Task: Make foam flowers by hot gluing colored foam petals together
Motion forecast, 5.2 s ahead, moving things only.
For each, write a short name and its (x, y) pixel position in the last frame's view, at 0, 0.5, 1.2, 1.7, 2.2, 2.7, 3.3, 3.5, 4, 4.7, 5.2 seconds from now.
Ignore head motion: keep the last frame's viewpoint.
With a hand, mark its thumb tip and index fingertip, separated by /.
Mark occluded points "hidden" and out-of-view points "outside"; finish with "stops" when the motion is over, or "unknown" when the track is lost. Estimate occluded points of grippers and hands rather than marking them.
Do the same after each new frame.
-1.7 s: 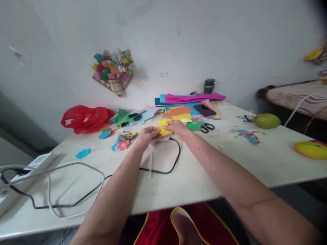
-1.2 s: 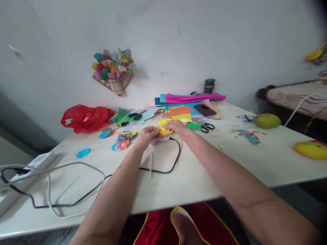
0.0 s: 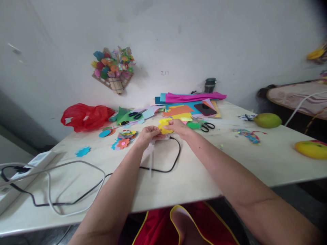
right hand: (161, 128)/(167, 128) (163, 127)/(167, 129) (163, 125)/(165, 127) (163, 125)/(166, 131) (162, 125)/(166, 132) (161, 130)/(170, 130) (165, 120)/(164, 128) (171, 115)/(171, 119) (169, 120)/(170, 122) (165, 127)/(167, 130) (177, 114)/(177, 122)

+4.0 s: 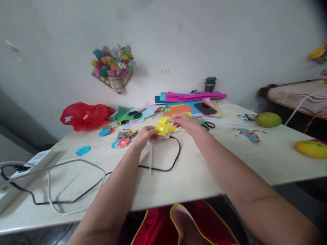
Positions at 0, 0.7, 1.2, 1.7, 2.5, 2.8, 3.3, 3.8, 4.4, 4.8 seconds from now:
yellow foam flower with pale center: (162, 129) (162, 128) (161, 128) (159, 126) (158, 121) (157, 121) (158, 122) (161, 128) stops
left hand: (159, 131)/(157, 132) (159, 131)/(158, 132) (157, 130)/(156, 131) (156, 128)/(154, 129) (156, 125)/(156, 128) (156, 125)/(156, 127) (156, 125)/(155, 127) (157, 129)/(156, 130) (160, 130)/(157, 132) (160, 131)/(158, 132)
right hand: (169, 119)/(170, 121) (165, 126)/(167, 129) (177, 113)/(177, 121) (170, 121)/(172, 123) (171, 118)/(173, 124) (171, 118)/(177, 121) (189, 123)/(190, 123) (169, 121)/(168, 124) (161, 124)/(165, 129) (160, 124)/(163, 129)

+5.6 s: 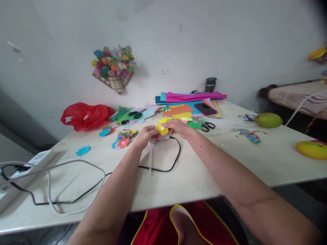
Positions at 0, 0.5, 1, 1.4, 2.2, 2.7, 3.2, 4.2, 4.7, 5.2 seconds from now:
left hand: (160, 131)/(158, 133) (160, 131)/(159, 133) (160, 130)/(158, 132) (159, 130)/(158, 132) (159, 125)/(158, 130) (161, 125)/(159, 131) stops

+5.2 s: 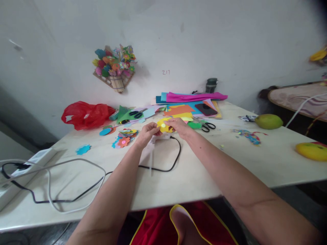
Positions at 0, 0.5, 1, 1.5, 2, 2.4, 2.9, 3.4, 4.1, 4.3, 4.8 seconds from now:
right hand: (163, 122)/(166, 125) (163, 124)/(167, 127) (160, 124)/(167, 128) (160, 129)/(166, 128) (161, 124)/(168, 128) (162, 123)/(167, 127) (162, 122)/(167, 127) (161, 123)/(168, 126) (163, 123)/(168, 126) (162, 125)/(168, 128) (160, 127)/(164, 129)

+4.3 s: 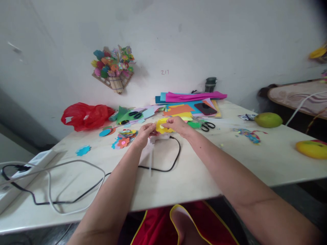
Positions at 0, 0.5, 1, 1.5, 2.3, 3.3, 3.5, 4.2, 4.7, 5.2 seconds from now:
right hand: (161, 125)/(167, 128) (159, 127)/(164, 129) (159, 126)/(164, 130) (169, 114)/(168, 119) (167, 117)/(170, 123) (159, 124)/(166, 128) (159, 126)/(167, 127) (159, 127)/(169, 128) (161, 124)/(166, 128) (162, 123)/(168, 126)

